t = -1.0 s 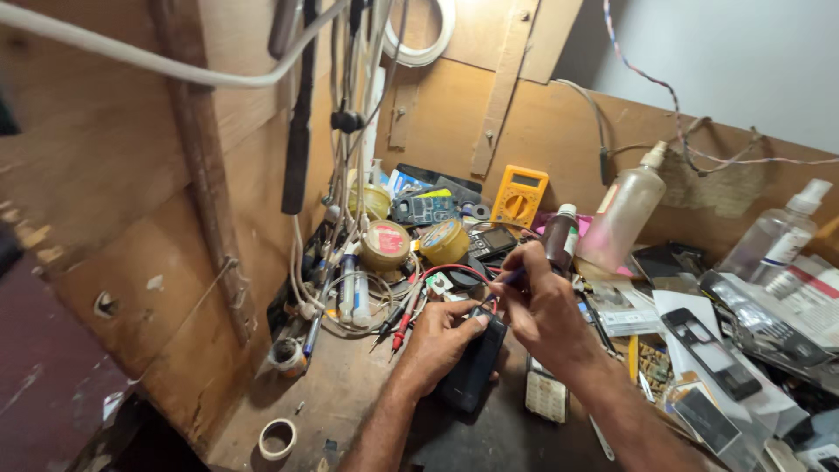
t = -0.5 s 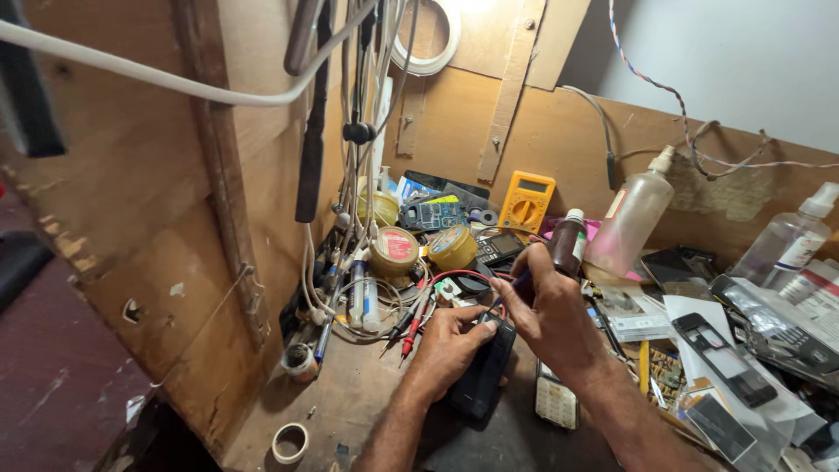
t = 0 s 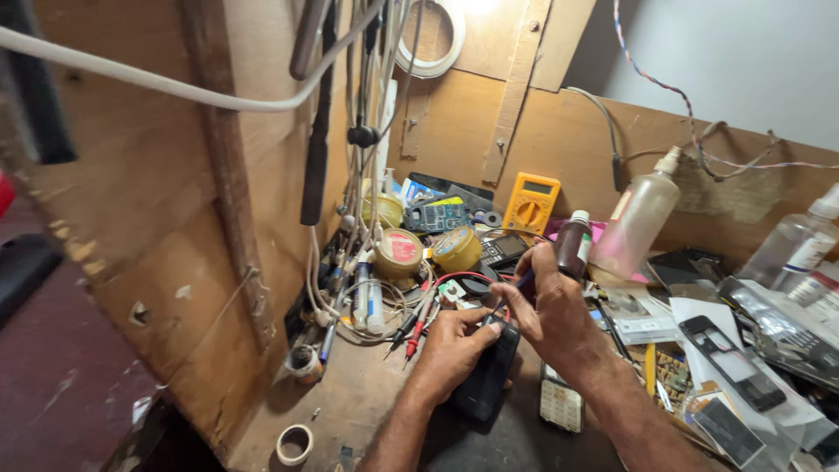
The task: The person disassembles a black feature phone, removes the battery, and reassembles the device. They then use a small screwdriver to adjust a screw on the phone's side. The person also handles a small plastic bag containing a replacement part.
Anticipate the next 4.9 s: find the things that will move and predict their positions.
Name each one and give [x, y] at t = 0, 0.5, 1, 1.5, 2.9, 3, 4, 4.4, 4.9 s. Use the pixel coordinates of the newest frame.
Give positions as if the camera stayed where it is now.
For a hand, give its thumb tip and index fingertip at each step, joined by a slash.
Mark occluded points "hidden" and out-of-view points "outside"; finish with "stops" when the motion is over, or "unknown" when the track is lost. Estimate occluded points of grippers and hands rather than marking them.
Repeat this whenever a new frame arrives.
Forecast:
small blue screwdriver: [519, 287] [511, 292] [507, 291] [511, 290] [511, 291] [508, 290] [511, 288] [647, 277] [611, 317]
right hand: [497, 286]/[519, 267] [500, 291]/[520, 271] [495, 290]/[512, 271] [498, 290]/[516, 271] [496, 288]/[518, 274] [495, 289]/[511, 272] [499, 283]/[512, 268] [635, 265]/[658, 250] [595, 325]/[603, 319]

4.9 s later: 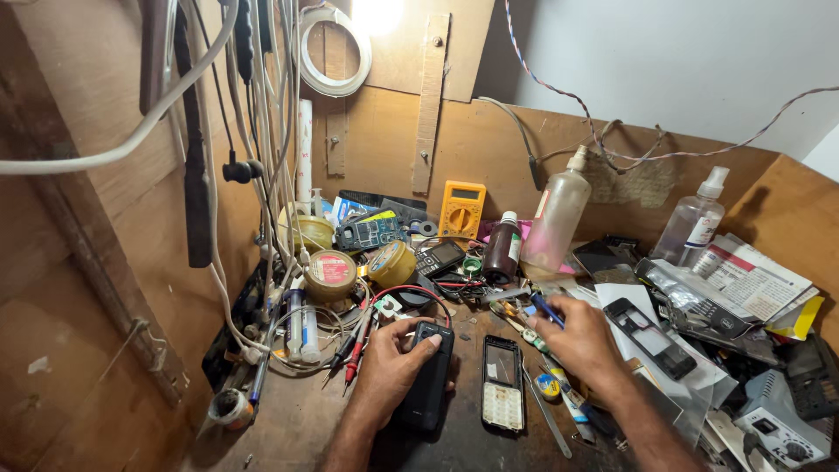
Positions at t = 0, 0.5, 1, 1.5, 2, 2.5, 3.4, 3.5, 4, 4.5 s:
black feature phone: [425, 376] [425, 378] [424, 378] [424, 377] [424, 377] [426, 377] [424, 379] [425, 378] [433, 371] [452, 355]
small blue screwdriver: [547, 309] [549, 320] [553, 318] [616, 308] [552, 308] [555, 308] [545, 306] [541, 307] [548, 292] [502, 303]
left hand: [438, 340]/[440, 328] [439, 341]/[441, 330] [437, 339]/[440, 328] [437, 340]/[438, 327] [435, 338]/[440, 332] [437, 339]/[441, 328] [435, 338]/[435, 329] [434, 336]/[434, 327] [430, 331]/[428, 317] [428, 329]/[425, 307]
right hand: [533, 319]/[540, 312] [529, 346]/[551, 339] [542, 345]/[548, 343] [601, 330]/[618, 328] [539, 323]/[546, 317] [539, 324]/[549, 324] [532, 319]/[537, 307] [527, 321]/[535, 310] [541, 297]/[554, 299] [475, 305]/[475, 310]

